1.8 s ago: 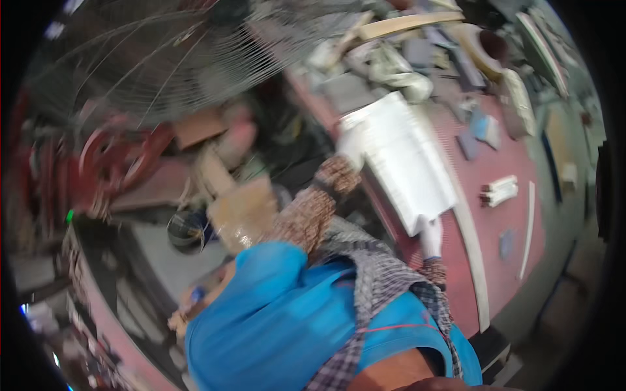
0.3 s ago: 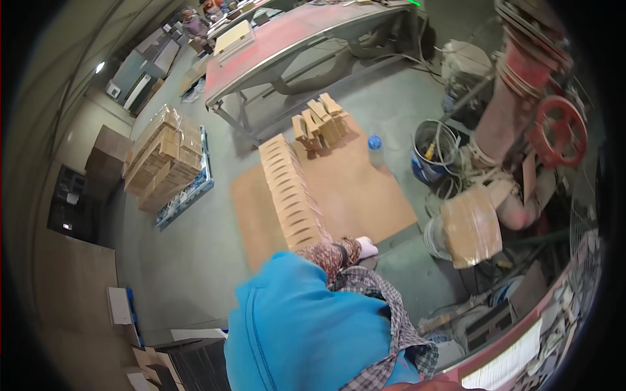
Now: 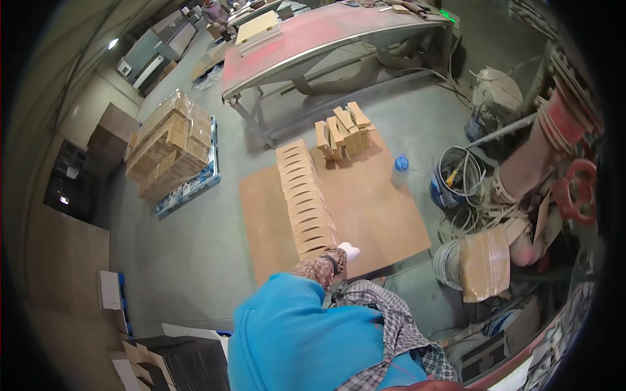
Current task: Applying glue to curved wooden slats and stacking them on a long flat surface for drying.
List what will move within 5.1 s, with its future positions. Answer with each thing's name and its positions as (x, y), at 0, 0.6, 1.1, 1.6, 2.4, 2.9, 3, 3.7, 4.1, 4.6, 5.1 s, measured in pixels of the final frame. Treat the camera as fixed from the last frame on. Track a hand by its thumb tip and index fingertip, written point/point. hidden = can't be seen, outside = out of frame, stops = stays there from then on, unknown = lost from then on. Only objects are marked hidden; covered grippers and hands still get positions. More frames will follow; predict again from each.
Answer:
clear water bottle with blue lid: (400, 171) (400, 171) (400, 171) (400, 171) (400, 171) (400, 171) (400, 171) (400, 171) (401, 173) (395, 177) (352, 199)
left hand: (358, 252)/(353, 255) (333, 276)/(332, 278) (353, 266)/(352, 270) (339, 291)/(339, 294) (362, 302)/(365, 303) (387, 293)/(387, 292) (391, 295)/(393, 296) (394, 298)/(397, 297) (399, 294)/(398, 296) (404, 301)/(404, 300) (410, 309)/(410, 312)
right hand: (447, 335)/(447, 335) (463, 290)/(462, 292) (464, 318)/(460, 322) (467, 262)/(467, 265) (438, 183)/(438, 181) (434, 180)/(435, 179) (434, 178)/(435, 178) (409, 173)/(416, 172) (407, 174)/(408, 176) (397, 176)/(398, 178) (354, 197)/(356, 200)

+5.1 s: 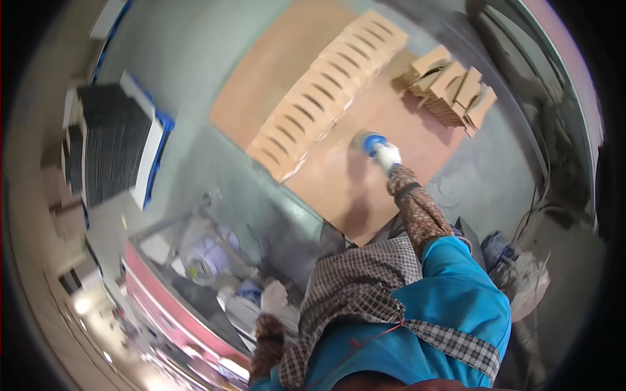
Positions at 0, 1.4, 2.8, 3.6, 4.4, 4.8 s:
clear water bottle with blue lid: (370, 143) (347, 128) stops
tall stack of curved wooden slats: (468, 101) (468, 101) (471, 117) (444, 159) (369, 205) (356, 195)
left hand: (279, 284)/(277, 286) (428, 121)/(414, 113) (418, 122)/(418, 112) (401, 146)/(402, 143) (338, 189)/(342, 183) (320, 194)/(321, 190)
right hand: (374, 144)/(372, 145) (485, 137)/(473, 140) (470, 145)/(465, 145) (443, 189)/(438, 190) (386, 218)/(381, 220) (380, 196)/(377, 196)

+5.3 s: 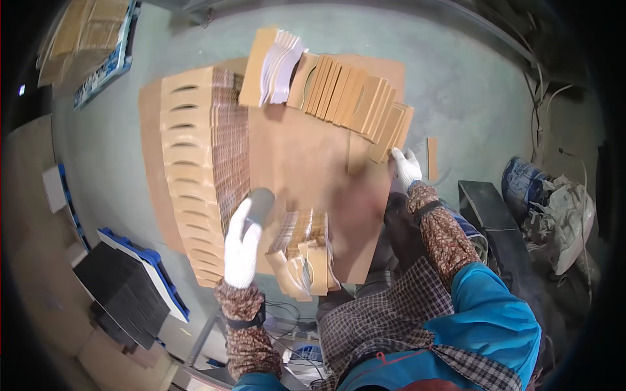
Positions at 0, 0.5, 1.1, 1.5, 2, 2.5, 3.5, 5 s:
bundle of curved white-edged wooden slats: (354, 101) (351, 98) (349, 101) (350, 100) (350, 107) (357, 119) (272, 389) outside
left hand: (255, 227)/(248, 203) (316, 122)/(295, 122) (293, 111)/(275, 111) (307, 110)/(293, 106) (323, 107)/(314, 108) (334, 120)/(325, 116) (261, 386)/(262, 372) outside
right hand: (395, 150)/(402, 149) (380, 144)/(391, 144) (380, 138)/(401, 132) (369, 135)/(393, 125) (370, 128)/(377, 124) (380, 128)/(376, 133) (334, 348)/(330, 317) outside

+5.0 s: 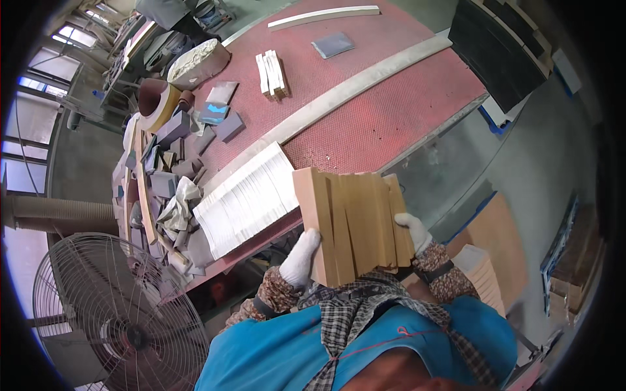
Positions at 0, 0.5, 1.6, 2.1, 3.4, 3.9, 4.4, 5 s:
bundle of curved white-edged wooden slats: (352, 225) (333, 196) (315, 169) (331, 149) (390, 124) stops
left hand: (314, 229)/(330, 222) (282, 197)/(302, 192) (270, 167)/(286, 164) (312, 134)/(318, 139) (374, 141)/(346, 153) (371, 145)/(342, 156) (363, 138)/(342, 149) (393, 179)/(342, 160)
right hand: (397, 217)/(376, 216) (375, 163)/(352, 170) (349, 142)/(352, 160) (357, 128)/(361, 138) (422, 114)/(413, 100) (417, 115)/(411, 111) (417, 115)/(412, 111) (409, 116)/(407, 113)

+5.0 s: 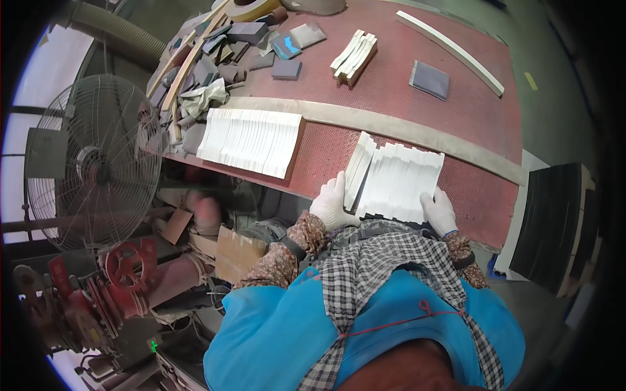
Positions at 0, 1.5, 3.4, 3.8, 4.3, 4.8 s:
bundle of curved white-edged wooden slats: (396, 181) (333, 160) (350, 160) (351, 160) (352, 158) (335, 162)
left hand: (355, 222)/(338, 171) (298, 162)/(302, 171) (325, 162)/(341, 169) (322, 169)/(338, 187) (336, 171)/(345, 180) (342, 174)/(345, 180)
right hand: (423, 194)/(427, 189) (373, 172)/(377, 171) (372, 167)/(376, 161) (371, 167)/(377, 161) (372, 167)/(376, 161) (376, 170)/(377, 163)

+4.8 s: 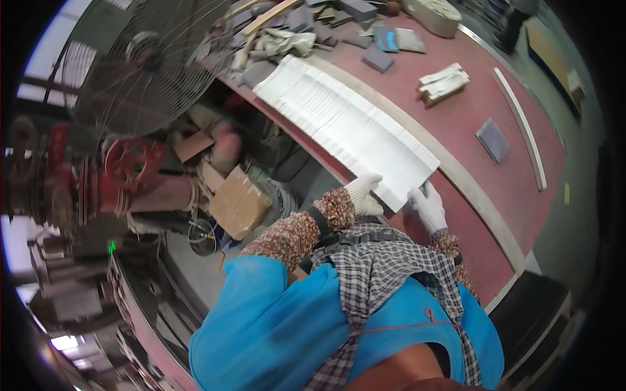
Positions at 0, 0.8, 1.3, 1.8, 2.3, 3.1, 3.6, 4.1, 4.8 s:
bundle of curved white-edged wooden slats: (393, 164) (376, 157) (381, 158) (371, 157) (353, 175) (353, 175) hidden hidden hidden
left hand: (380, 177)/(377, 183) (333, 126)/(321, 136) (324, 129)/(318, 137) (328, 131)/(321, 134) (299, 216)/(302, 218) (291, 305)/(295, 307) (270, 314)/(279, 316) (263, 297)/(279, 311) (271, 300)/(280, 312)
right hand: (411, 190)/(413, 185) (416, 188)/(418, 187) (415, 190)/(418, 187) (422, 183)/(425, 185) (435, 167)/(432, 178) (312, 200)/(316, 199) (212, 253)/(215, 250) (214, 265)/(216, 262) (229, 248)/(224, 245)

